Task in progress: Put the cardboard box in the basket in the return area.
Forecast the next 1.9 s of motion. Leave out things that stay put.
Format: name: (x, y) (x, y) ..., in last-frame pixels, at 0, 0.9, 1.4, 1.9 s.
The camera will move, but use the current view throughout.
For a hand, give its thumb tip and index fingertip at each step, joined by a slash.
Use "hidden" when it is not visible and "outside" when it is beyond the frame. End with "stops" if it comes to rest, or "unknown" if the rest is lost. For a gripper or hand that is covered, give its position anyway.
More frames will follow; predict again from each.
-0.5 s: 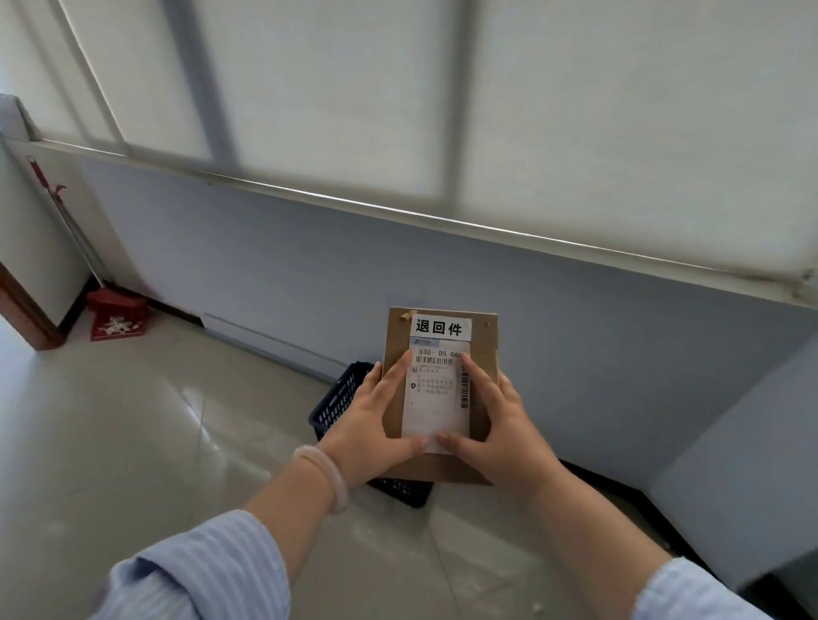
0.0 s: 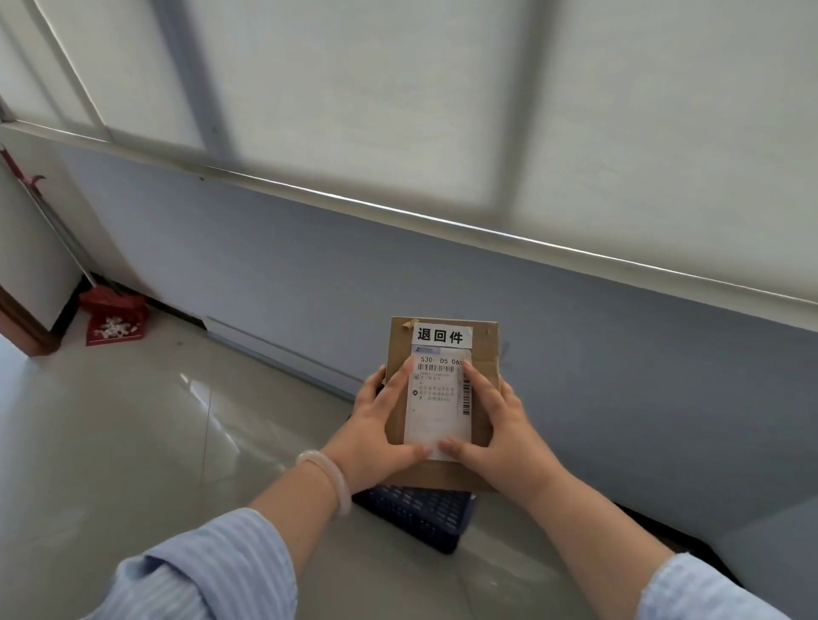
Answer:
cardboard box with white shipping label: (440, 404) (390, 371) (393, 421) (391, 455)
left hand: (432, 445)/(414, 357) (378, 388)/(387, 345) (384, 435)/(389, 401) (383, 466)/(388, 437)
right hand: (438, 442)/(465, 359) (380, 389)/(411, 357) (387, 436)/(410, 410) (384, 468)/(405, 443)

